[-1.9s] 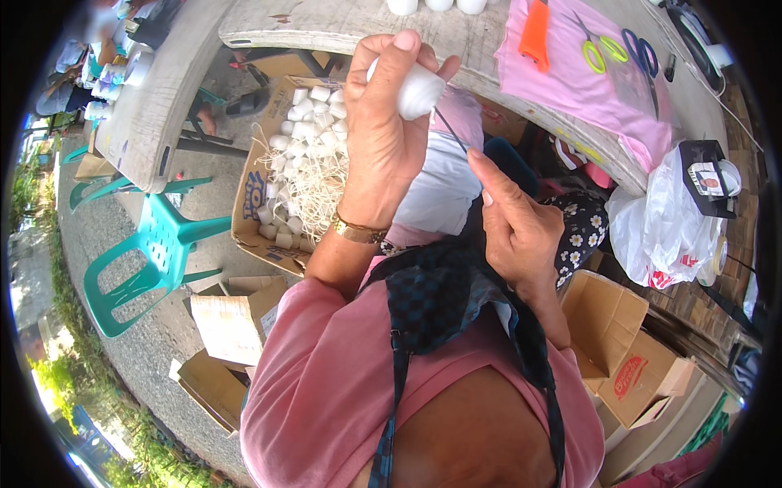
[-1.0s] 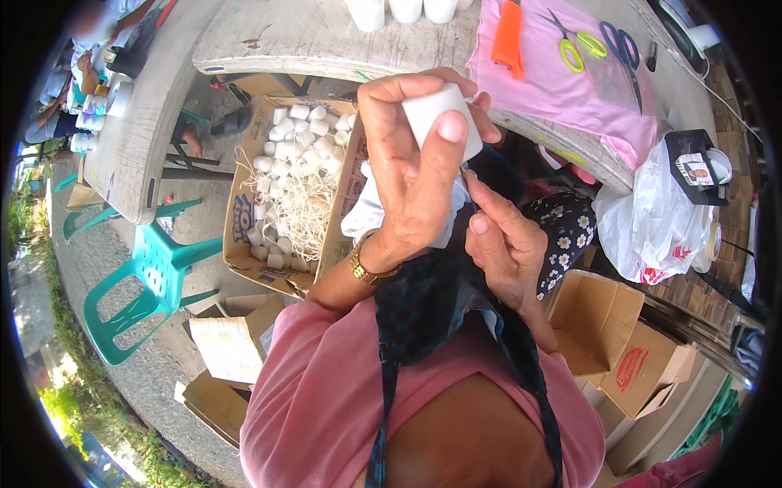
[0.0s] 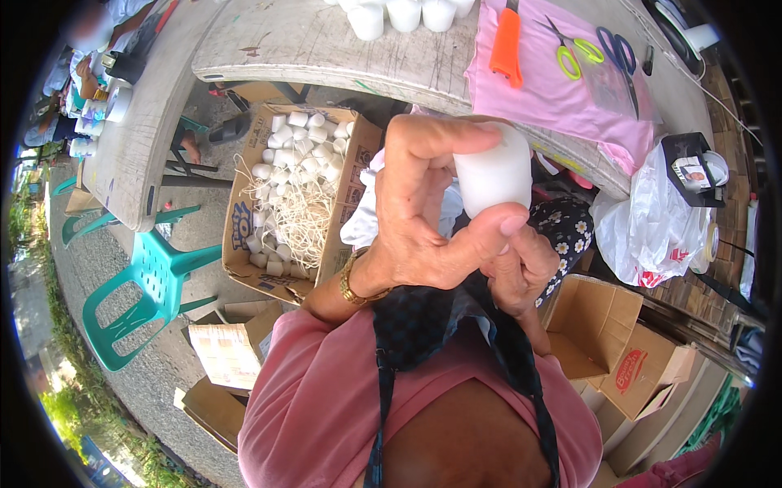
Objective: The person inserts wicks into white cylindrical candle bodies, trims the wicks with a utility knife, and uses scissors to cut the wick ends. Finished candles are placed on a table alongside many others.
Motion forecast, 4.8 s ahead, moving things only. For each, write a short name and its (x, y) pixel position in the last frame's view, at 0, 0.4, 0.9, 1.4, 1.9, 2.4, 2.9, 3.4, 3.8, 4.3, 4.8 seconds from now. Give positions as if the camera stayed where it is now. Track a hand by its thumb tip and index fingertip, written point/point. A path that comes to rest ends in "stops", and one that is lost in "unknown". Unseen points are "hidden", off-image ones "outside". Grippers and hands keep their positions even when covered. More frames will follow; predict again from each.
white cylindrical candle: (494, 171) (486, 161) (272, 102) (366, 146) (398, 128) (393, 124) (387, 118) (387, 121) (394, 121) (390, 114) (378, 99)
thin metal rod: hidden hidden (503, 161) (615, 94) stops
large blue-handled scissors: (622, 65) (622, 65) (622, 65) (622, 65) (636, 31) (495, 122) (479, 124) (535, 129) (472, 124) (481, 105) (519, 96)
left hand: (513, 220)/(483, 129) (510, 210)/(474, 112) (294, 109)/(250, 82) (394, 163)/(346, 105) (413, 139)/(392, 95) (414, 133)/(398, 97) (407, 122)/(385, 85) (402, 142)/(408, 101) (390, 139)/(402, 106) (384, 140)/(403, 111) (376, 119)/(381, 74)
right hand: (493, 240)/(495, 204) (488, 229)/(483, 188) (529, 190)/(523, 157) (630, 76)/(638, 77) (642, 63)/(648, 60) (535, 166)/(550, 156) (511, 173)/(527, 158) (553, 178)/(572, 165) (512, 159)/(522, 145) (523, 145)/(538, 132) (558, 139)/(562, 138)

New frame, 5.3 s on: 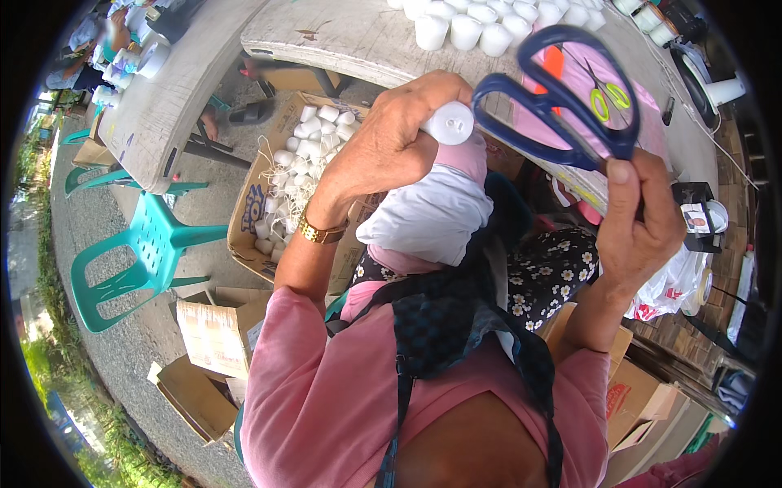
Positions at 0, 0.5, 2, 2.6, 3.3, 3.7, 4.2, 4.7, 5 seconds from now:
white cylindrical candle: (450, 123) (440, 125) (441, 90) (435, 97) (441, 92) (438, 94) (447, 96) stops
large blue-handled scissors: (574, 116) (535, 134) (564, 145) (532, 127) (586, 145) (587, 154) (601, 144) (531, 137) (644, 161)
left hand: (415, 138)/(470, 109) (414, 144)/(471, 118) (472, 91)/(434, 52) (460, 88)/(445, 67) (445, 88)/(442, 64) (453, 91)/(444, 69) (462, 92)/(452, 69) (473, 94)/(459, 75) (482, 116)/(460, 78)
right hand: (612, 151)/(615, 151) (579, 160)/(593, 160) (587, 193)/(584, 175) (566, 181)/(568, 163) (592, 194)/(610, 180) (595, 200)/(607, 182) (606, 199)/(617, 187) (564, 187)/(575, 174) (650, 209)/(644, 202)

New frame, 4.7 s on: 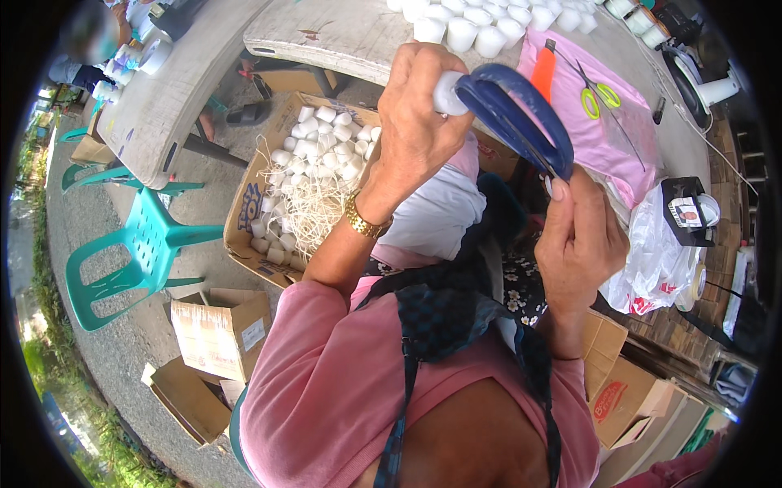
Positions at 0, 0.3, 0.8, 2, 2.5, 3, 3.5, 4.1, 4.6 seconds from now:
white cylindrical candle: (451, 94) (448, 98) (442, 151) (367, 11) stops
large blue-handled scissors: (525, 131) (634, 154) (651, 215) (649, 143) (649, 143) (649, 143) (657, 135) (671, 152) (671, 152)
small green-handled scissors: (594, 93) (594, 93) (594, 93) (594, 93) (594, 93) (594, 93) (594, 93) (581, 113) hidden
left hand: (471, 92)/(458, 73) (479, 113)/(459, 77) (431, 120)/(449, 135) (473, 69)/(479, 42) (534, 137)/(550, 125) (524, 122)/(543, 116) (586, 161)/(599, 157) (592, 167)/(596, 159) (593, 169)/(596, 160)
right hand: (558, 179)/(568, 167) (641, 200)/(635, 194) (646, 247)/(642, 243) (591, 119)/(599, 108) (618, 194)/(626, 180) (619, 193)/(623, 192) (630, 136)/(638, 134) (576, 88)/(582, 75) (603, 80)/(596, 63)

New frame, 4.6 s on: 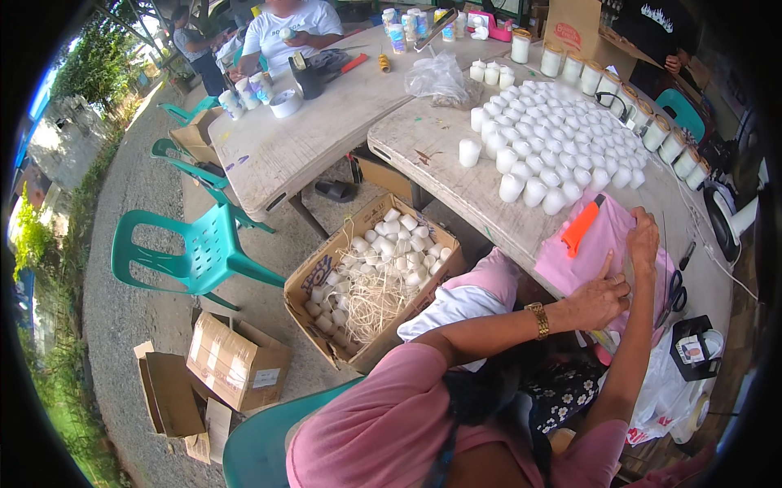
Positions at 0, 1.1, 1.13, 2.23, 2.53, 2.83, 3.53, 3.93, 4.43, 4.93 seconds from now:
clear plastic bag: hidden (641, 284) (645, 285) (654, 298) (651, 290) (654, 295) (657, 292) (673, 288) (664, 272) (664, 263)
left hand: (613, 312)/(617, 305) (610, 312)/(619, 299) (610, 313)/(620, 299) (627, 315)/(640, 299) (627, 313)/(639, 297) (626, 313)/(639, 297) (630, 315)/(642, 298) (655, 308)/(661, 294) (637, 291)/(647, 275) (574, 244)/(585, 221)
right hand: (640, 230)/(636, 214) (647, 288)/(645, 291) (652, 289)/(650, 292) (682, 269)/(688, 268) (665, 290)/(672, 281) (673, 283)/(681, 273) (687, 272)/(692, 264) (702, 245)/(701, 225) (690, 261)/(692, 244) (673, 231)/(672, 224)

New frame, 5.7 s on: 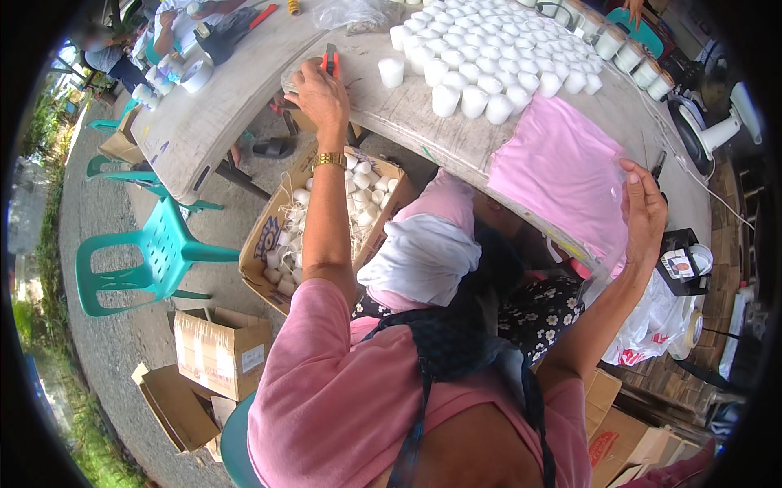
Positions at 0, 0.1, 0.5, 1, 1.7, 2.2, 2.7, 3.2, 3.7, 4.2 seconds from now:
white cylindrical candle: (391, 72) (391, 72) (391, 72) (394, 73) (401, 75) (351, 198) hidden hidden hidden hidden
orange utility knife: (330, 61) (336, 54) (316, 74) stops
clear plastic bag: (611, 244) (609, 244) (583, 228) (581, 250) (566, 258) (537, 288) (486, 308) (488, 305) (485, 305) (452, 270)
white wick string: hidden hidden hidden hidden hidden hidden hidden hidden (292, 188) (372, 177)
left hand: (324, 65)/(322, 60) (332, 67)/(326, 64) (557, 199)/(550, 132) (427, 82)/(403, 50) (420, 88)/(392, 60) (344, 176)/(355, 181) (325, 214)/(325, 215) (282, 246)/(279, 246) (284, 202)/(282, 209) (313, 148)/(316, 148)
right hand: (629, 171)/(620, 165) (631, 172)/(620, 166) (646, 141)/(631, 127) (665, 172)/(652, 171) (615, 171)/(602, 168) (551, 224)/(542, 227) (479, 259)/(481, 261) (480, 256)/(483, 257) (479, 252)/(482, 254) (452, 215)/(436, 211)

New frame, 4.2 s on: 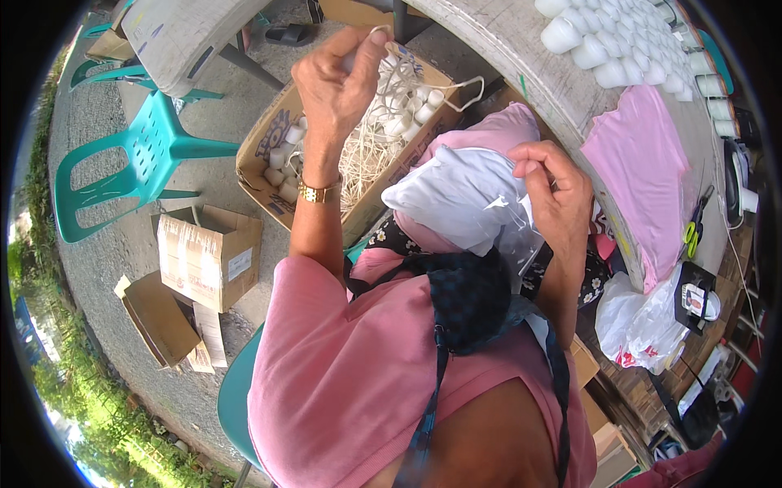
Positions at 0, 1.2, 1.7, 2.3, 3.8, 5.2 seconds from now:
white cylindrical candle: hidden hidden (434, 154) (526, 207) (547, 185) (565, 206)
clear plastic bag: (518, 232) (517, 263) (513, 239) (565, 262) (546, 254) (548, 265)
white wick string: (446, 88) (238, 178) (475, 131) (584, 201) (563, 203) (566, 211)
left hand: (375, 32)/(375, 33) (313, 70)/(318, 80) (450, 99)/(459, 118) (565, 175)/(571, 158) (535, 194)/(573, 167) (538, 189)/(592, 181)
right hand: (534, 167)/(519, 157) (539, 209)/(528, 203) (510, 164)/(511, 143) (606, 208)/(601, 195) (568, 206)/(581, 213) (572, 210)/(584, 208)

